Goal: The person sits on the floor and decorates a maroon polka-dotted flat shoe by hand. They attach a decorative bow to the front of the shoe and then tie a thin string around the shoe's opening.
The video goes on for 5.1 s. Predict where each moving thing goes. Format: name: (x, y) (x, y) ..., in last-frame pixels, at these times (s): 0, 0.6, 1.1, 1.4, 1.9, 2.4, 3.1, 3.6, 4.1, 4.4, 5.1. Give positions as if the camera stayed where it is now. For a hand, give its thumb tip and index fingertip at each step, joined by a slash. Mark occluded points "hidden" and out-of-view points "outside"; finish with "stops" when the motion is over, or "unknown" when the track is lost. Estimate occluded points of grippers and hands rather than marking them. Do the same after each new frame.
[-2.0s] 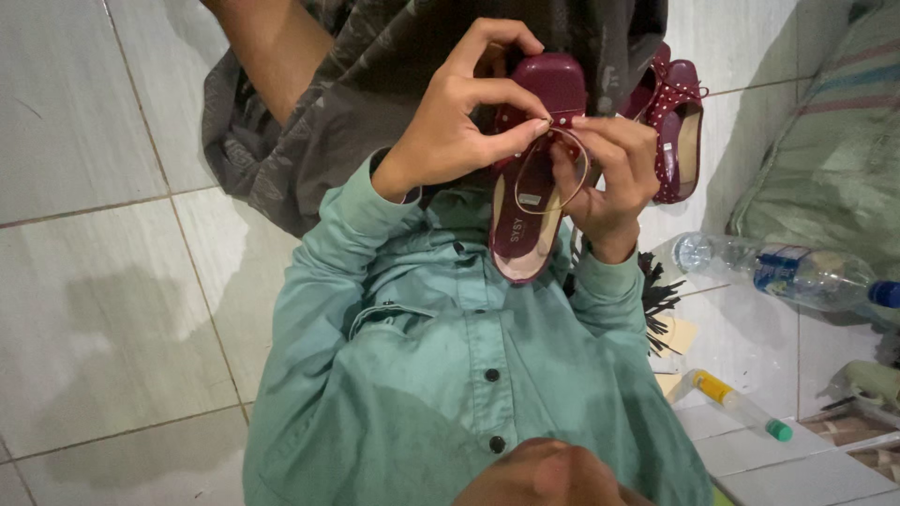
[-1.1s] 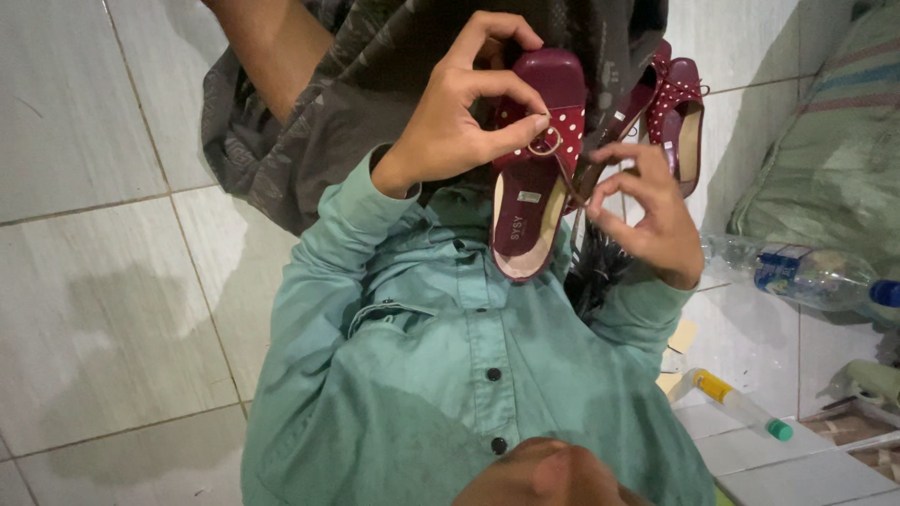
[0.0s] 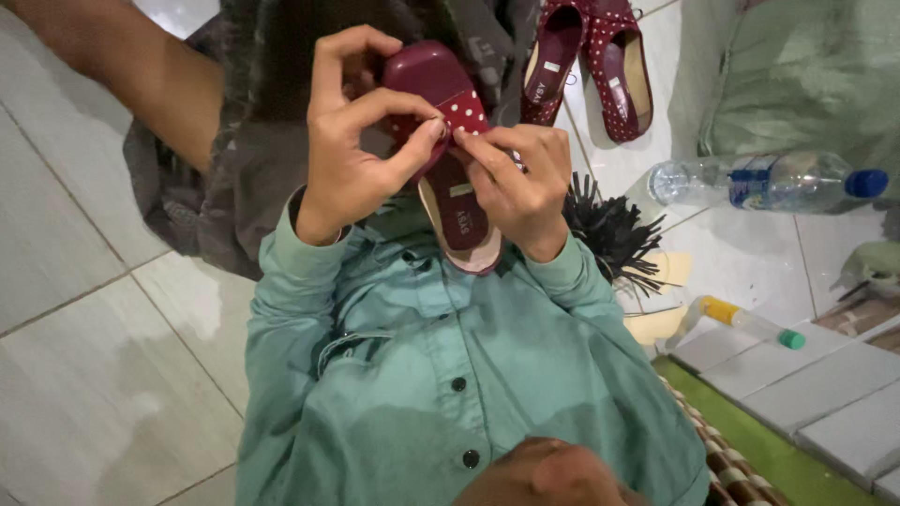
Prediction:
maroon polka-dot flat shoe: (447, 157) (454, 165) (440, 172) (440, 175) stops
maroon polka-dot flat shoe: (553, 59) (554, 72) (580, 56) (547, 120) (521, 145) (556, 121) (509, 101) stops
thin maroon string: (453, 136) (441, 138) (431, 136) (432, 136) (437, 139) (436, 144) (445, 152) (441, 158) (444, 164) (445, 169) (439, 160)
left hand: (433, 127)/(424, 115) (434, 127)/(423, 121) (422, 132)/(414, 121) (422, 131)/(415, 120) (428, 134)/(419, 129) (428, 137)/(419, 126) (422, 136)/(414, 127) (419, 132)/(411, 123) (421, 130)/(407, 123) (423, 137)/(409, 129) (431, 175)/(437, 144)
right hand: (471, 153)/(466, 137) (592, 17)/(606, 5) (596, 50)/(616, 21) (585, 123)/(622, 71) (566, 139)/(590, 91) (596, 131)/(599, 87) (467, 188)/(478, 160) (466, 181)/(456, 165) (466, 191)/(465, 178) (471, 190)/(466, 179) (476, 173)/(462, 165)

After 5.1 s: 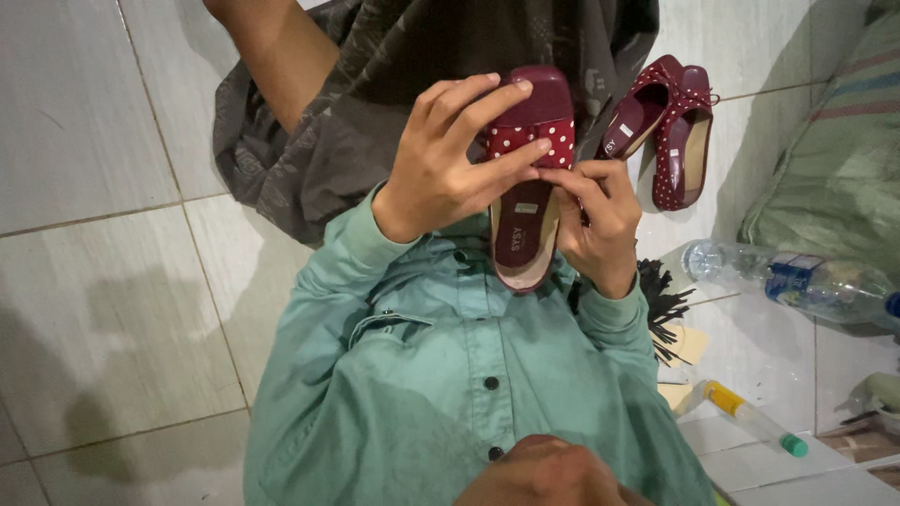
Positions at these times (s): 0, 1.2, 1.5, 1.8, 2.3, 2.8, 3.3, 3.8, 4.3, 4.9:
thin maroon string: (536, 159) (541, 150) (539, 152) (533, 146) (536, 146) (535, 144) (552, 163) (581, 158) (544, 150) (531, 141)
left hand: (526, 170)/(549, 141) (513, 140)/(517, 128) (515, 137)/(525, 125) (527, 166)/(521, 145) (527, 164)/(522, 144) (526, 155)/(511, 143) (530, 152)/(513, 144) (528, 153)/(513, 147) (524, 160)/(517, 149) (519, 153)/(512, 132)
right hand: (559, 181)/(552, 169) (541, 164)/(548, 148) (548, 159)/(554, 150) (542, 156)/(552, 152) (540, 154)/(549, 154) (544, 160)/(554, 151) (583, 186)/(581, 173) (730, 117)/(719, 81) (559, 152)/(568, 137) (541, 142)/(564, 106)

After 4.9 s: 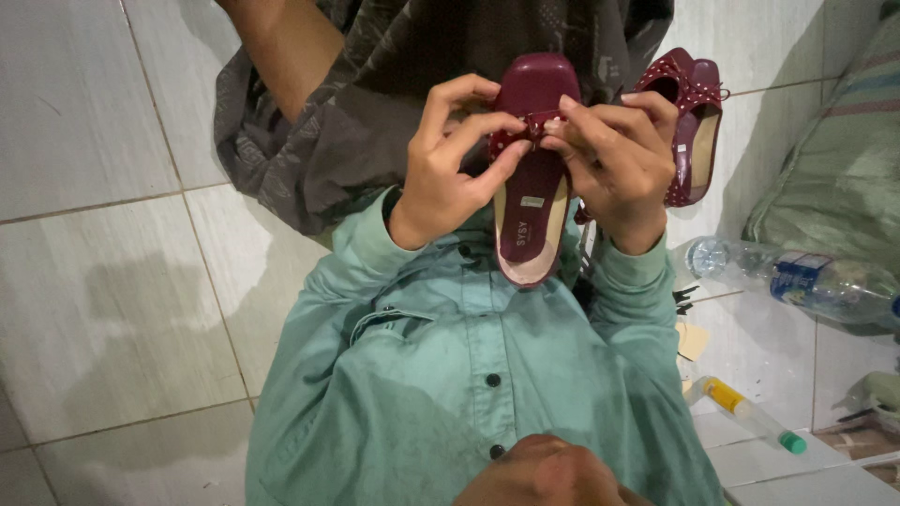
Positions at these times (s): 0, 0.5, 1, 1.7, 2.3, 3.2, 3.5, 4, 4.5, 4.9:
thin maroon string: (534, 134) (532, 142) (489, 148) (524, 143) (532, 140) (523, 145) (519, 147) (517, 153) (530, 147) (530, 147)
left hand: (522, 146)/(516, 124) (488, 140)/(481, 126) (411, 169)/(398, 147) (489, 168)/(484, 144) (492, 154)/(497, 141) (463, 167)/(485, 157) (440, 189)/(478, 180) (457, 194)/(488, 197) (475, 189)/(513, 174) (478, 185)/(505, 164)
right hand: (545, 135)/(569, 98) (547, 171)/(584, 146) (562, 151)/(576, 128) (553, 139)/(565, 123) (558, 140)/(570, 134) (562, 135)/(581, 129) (561, 131)/(578, 126) (571, 131)/(573, 131) (563, 130)/(574, 127) (562, 130)/(573, 127)

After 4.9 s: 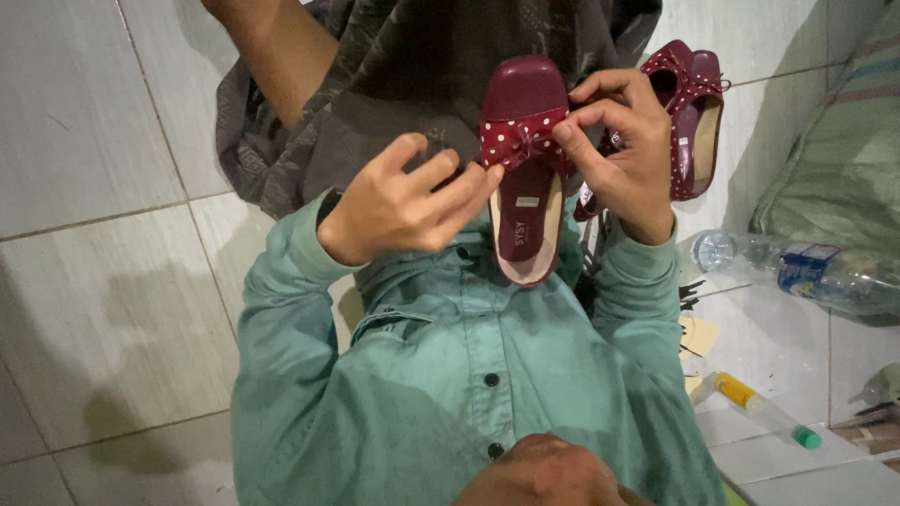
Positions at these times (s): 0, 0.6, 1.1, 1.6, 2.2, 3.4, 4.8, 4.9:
left hand: (470, 186)/(496, 165) (492, 185)/(507, 155) (502, 176)/(529, 140) (513, 154)/(516, 121) (514, 136)/(503, 124) (516, 132)/(503, 112) (514, 151)/(517, 123) (516, 156)/(517, 123)
right hand: (554, 128)/(566, 125) (554, 125)/(566, 121) (537, 163)/(556, 145) (534, 160)/(549, 153) (538, 159)/(546, 157) (532, 166)/(560, 165) (550, 145)/(570, 113) (545, 148)/(567, 114)

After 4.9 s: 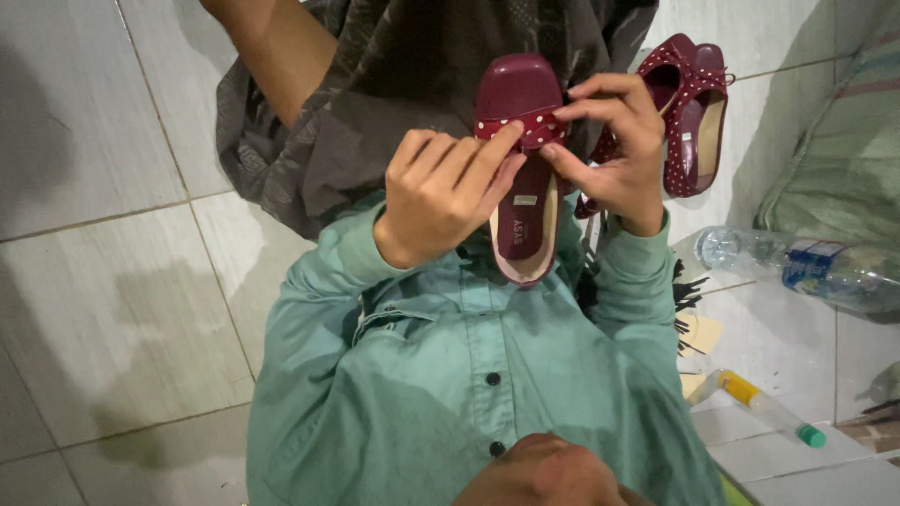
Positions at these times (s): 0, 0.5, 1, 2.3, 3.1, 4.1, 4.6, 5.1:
left hand: (516, 154)/(515, 120) (501, 170)/(494, 153) (516, 178)/(517, 120) (524, 155)/(519, 138) (523, 167)/(527, 151) (492, 140)/(513, 118) (496, 133)/(500, 115) (498, 138)/(498, 122)
right hand: (545, 146)/(568, 111) (548, 149)/(580, 128) (557, 127)/(581, 103) (534, 150)/(562, 126) (546, 117)/(560, 105) (554, 150)/(561, 150) (529, 147)/(543, 140) (533, 148)/(545, 152)

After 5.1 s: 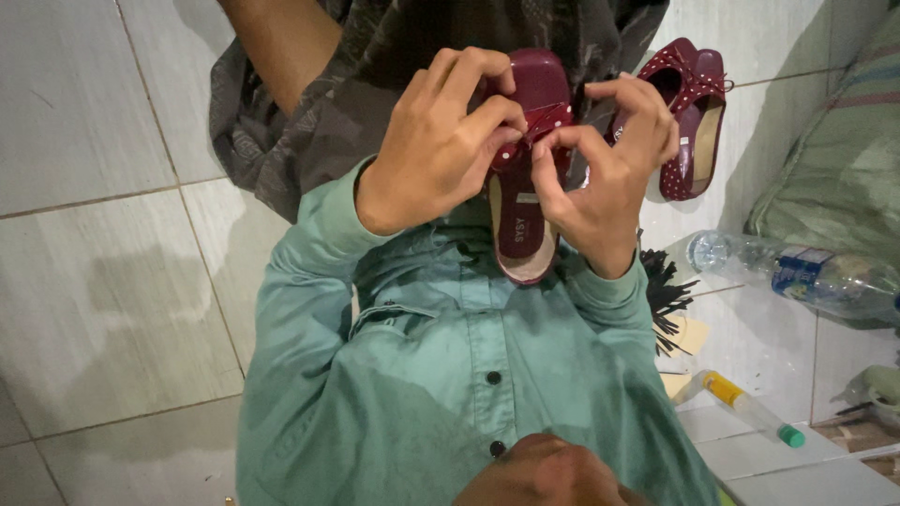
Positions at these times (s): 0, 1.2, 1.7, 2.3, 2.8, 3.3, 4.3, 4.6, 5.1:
thin maroon string: (530, 136) (522, 132) (527, 137) (521, 137) (520, 136) (521, 133) (521, 136) (509, 138) (500, 133)
left hand: (509, 138)/(511, 121) (497, 110)/(490, 98) (507, 129)/(499, 107) (506, 114)/(495, 100) (497, 156)/(485, 122) (492, 149)/(479, 126) (498, 159)/(498, 141) (491, 168)/(499, 152) (480, 162)/(487, 153)
right hand: (541, 149)/(554, 153) (538, 146)/(548, 154) (537, 152)/(549, 153) (527, 152)/(545, 153) (542, 145)/(555, 126) (548, 125)/(553, 113) (555, 134)/(565, 110) (517, 146)/(533, 125) (510, 139)/(521, 125)

